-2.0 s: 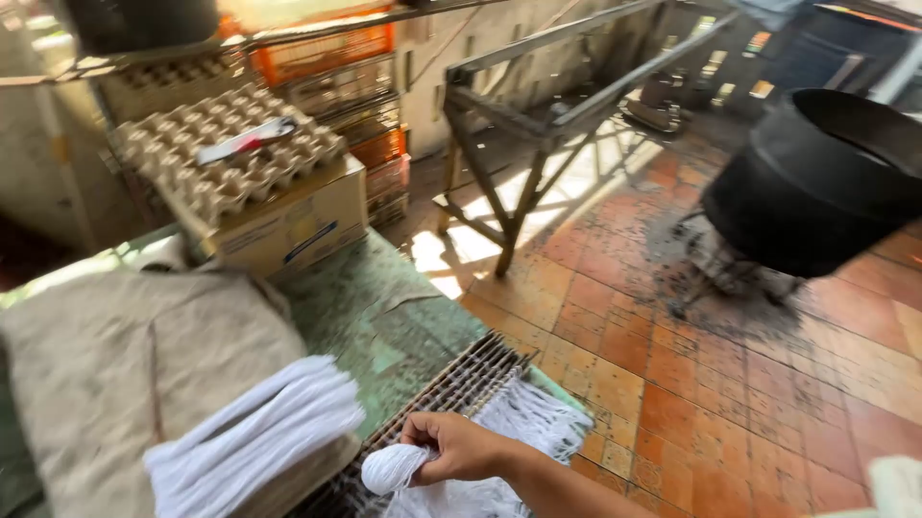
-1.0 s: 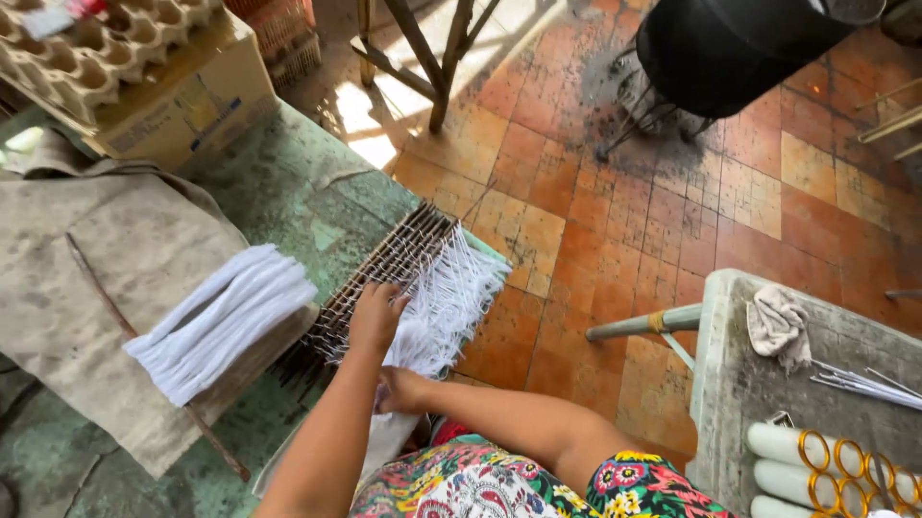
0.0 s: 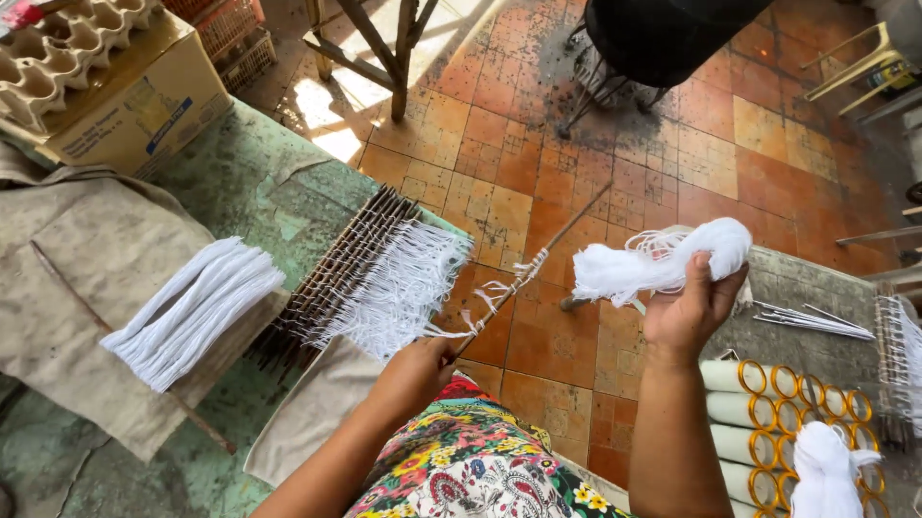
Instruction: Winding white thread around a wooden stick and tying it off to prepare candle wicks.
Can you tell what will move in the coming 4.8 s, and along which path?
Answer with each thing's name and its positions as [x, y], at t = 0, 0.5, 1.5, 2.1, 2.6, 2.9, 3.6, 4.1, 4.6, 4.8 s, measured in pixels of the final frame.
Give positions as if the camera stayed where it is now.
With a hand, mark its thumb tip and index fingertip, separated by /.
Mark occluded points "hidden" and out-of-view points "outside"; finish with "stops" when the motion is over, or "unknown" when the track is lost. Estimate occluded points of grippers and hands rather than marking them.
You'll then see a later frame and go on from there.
bundle of white cut threads: [666, 262] [399, 368] hidden hidden hidden hidden hidden hidden hidden hidden
wooden stick with a few tied white wicks: [521, 276] [358, 157] [701, 74] [768, 52] outside [807, 49] outside outside outside outside
left hand: [449, 369]/[447, 359] [307, 320]/[303, 305] [596, 21]/[599, 7] outside [788, 40]/[781, 70] [793, 78]/[771, 95] [891, 62]/[893, 69] outside outside outside
right hand: [696, 259]/[737, 246] [402, 381]/[396, 355] [792, 148]/[803, 124] [841, 131]/[833, 124] [775, 77]/[770, 78] [793, 88]/[783, 92] outside/[921, 73] outside outside outside

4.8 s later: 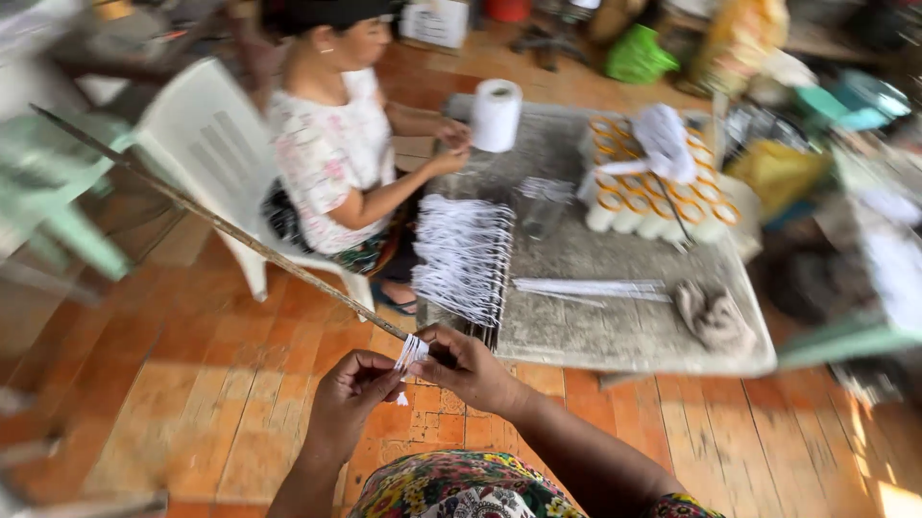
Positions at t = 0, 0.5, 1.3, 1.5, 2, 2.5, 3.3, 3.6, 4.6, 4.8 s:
wooden stick with a few tied white wicks: [238, 233] [478, 252] [619, 256] [577, 223] [500, 202] [512, 202] [556, 214] [553, 205] [549, 167] [546, 181]
left hand: [394, 377]/[393, 368] [441, 418]/[451, 415] [463, 354]/[477, 361] [421, 327]/[441, 336] [371, 288]/[378, 299] [358, 283]/[364, 285] [399, 264]/[401, 265] [414, 246]/[414, 245] [426, 228]/[424, 230] [421, 239]/[426, 250]
right hand: [414, 367]/[410, 356] [452, 418]/[456, 415] [479, 374]/[477, 376] [436, 338]/[439, 336] [375, 306]/[376, 315] [372, 305]/[373, 309] [418, 309]/[417, 313] [429, 296]/[427, 300] [426, 262]/[428, 264] [422, 273]/[416, 276]

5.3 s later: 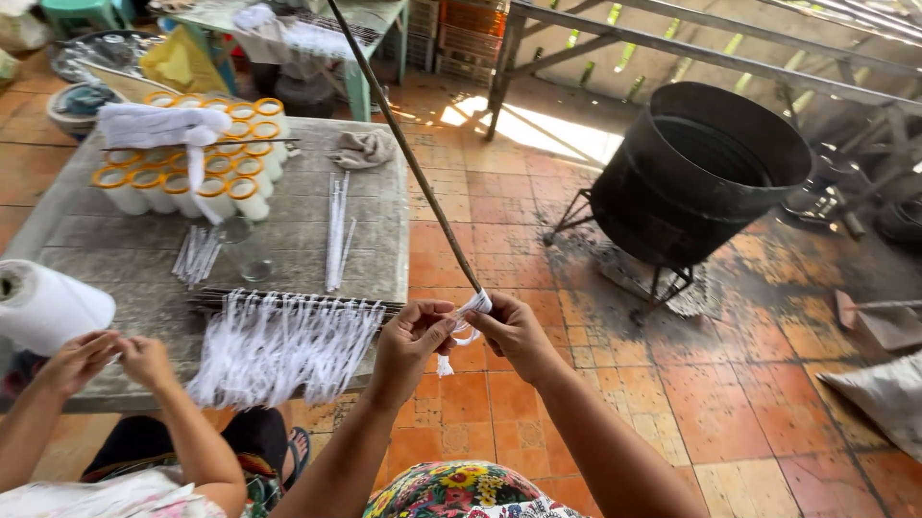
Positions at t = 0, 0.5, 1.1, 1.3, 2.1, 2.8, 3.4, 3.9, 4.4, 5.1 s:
wooden stick with a few tied white wicks: [405, 151] [503, 175] [564, 190] [568, 182] [556, 112] [546, 82] [549, 70] [508, 12] [442, 5] outside
left hand: [451, 321]/[451, 311] [531, 328]/[531, 327] [608, 338]/[603, 336] [605, 336]/[600, 335] [566, 199]/[572, 203] [592, 172]/[590, 175] [592, 140]/[587, 143] [549, 83]/[547, 84] [502, 62]/[500, 67] [493, 34]/[491, 38]
right hand: [466, 312]/[473, 317] [550, 329]/[556, 331] [619, 333]/[622, 331] [616, 327]/[617, 327] [582, 215]/[583, 219] [602, 158]/[599, 163] [599, 129]/[597, 129] [552, 79]/[553, 81] [511, 62]/[512, 65] [491, 26]/[491, 27]

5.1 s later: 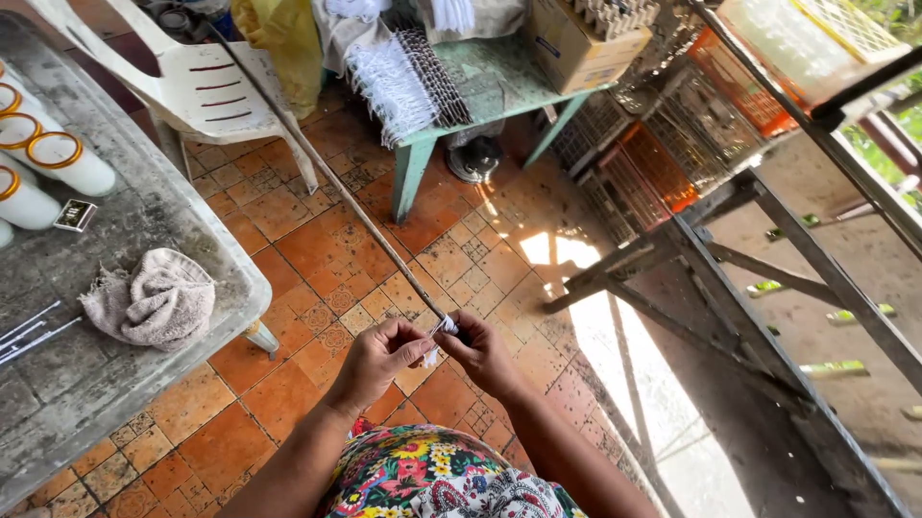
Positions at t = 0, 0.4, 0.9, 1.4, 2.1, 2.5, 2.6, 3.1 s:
wooden stick with a few tied white wicks: [334, 180] [309, 136] [299, 91] [315, 47] outside outside outside outside
left hand: [428, 342]/[425, 341] [388, 238]/[385, 238] [284, 84]/[279, 86] outside outside outside outside [238, 138]/[227, 147]
right hand: [426, 333]/[429, 331] [402, 254]/[407, 261] [400, 183]/[399, 190] [413, 123]/[416, 131] [355, 58]/[361, 68] [356, 36]/[356, 43] [367, 32]/[366, 39] outside/[412, 1]

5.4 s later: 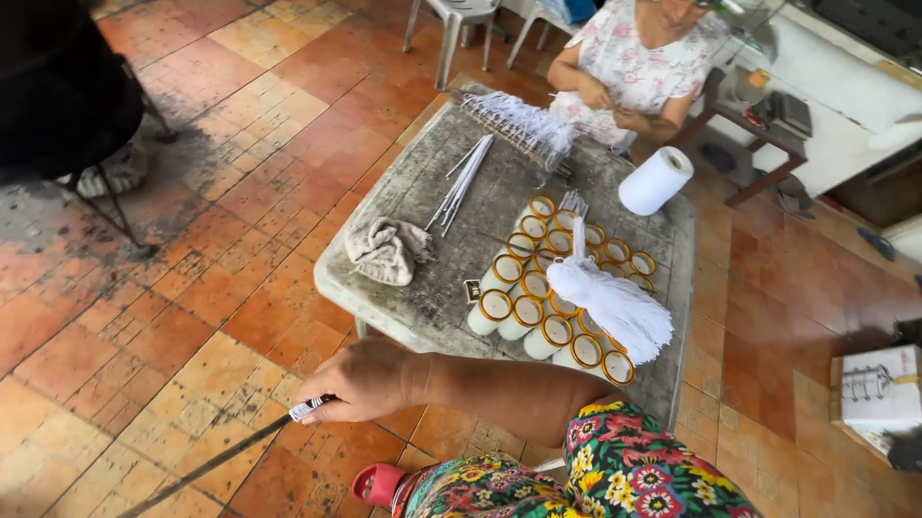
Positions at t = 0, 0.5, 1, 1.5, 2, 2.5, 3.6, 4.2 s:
wooden stick with a few tied white wicks: [209, 465] outside outside outside outside outside outside outside
right hand: [310, 413]/[293, 406] outside outside outside outside outside outside outside

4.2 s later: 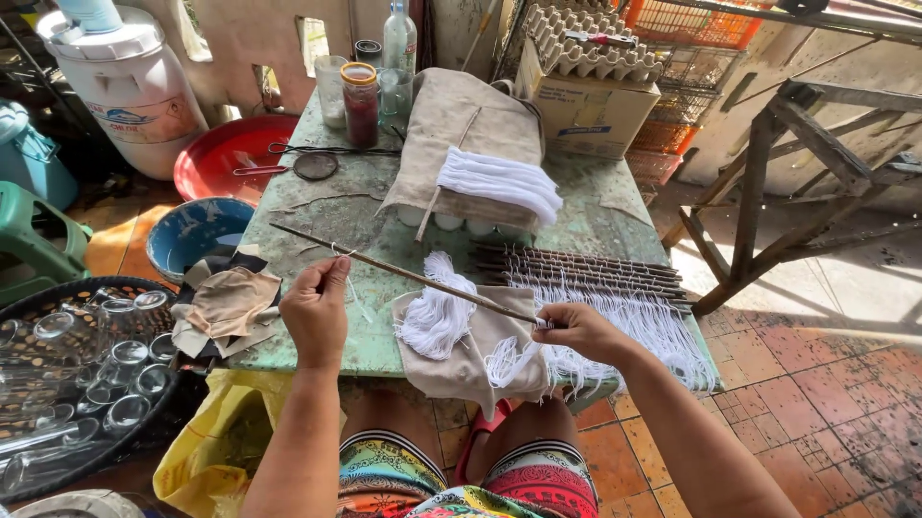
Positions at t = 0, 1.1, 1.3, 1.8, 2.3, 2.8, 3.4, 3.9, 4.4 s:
wooden stick with a few tied white wicks: [411, 276] [361, 190] [364, 203] [345, 180] [323, 195] [349, 215] [366, 215] [382, 246] [399, 229]
left hand: [345, 257]/[345, 261] [508, 306]/[500, 297] [496, 306]/[499, 301] [512, 320]/[491, 307] [511, 321]/[493, 309] [499, 313]/[506, 319] [492, 316]/[494, 314] [346, 246]/[363, 252] [363, 282]/[377, 267]
right hand: [536, 336]/[537, 336] [529, 299]/[523, 292] [526, 298]/[520, 288] [505, 296]/[507, 298] [509, 305]/[503, 305] [511, 310]/[507, 291] [506, 307]/[508, 313] [525, 323]/[524, 328] [540, 312]/[539, 319]

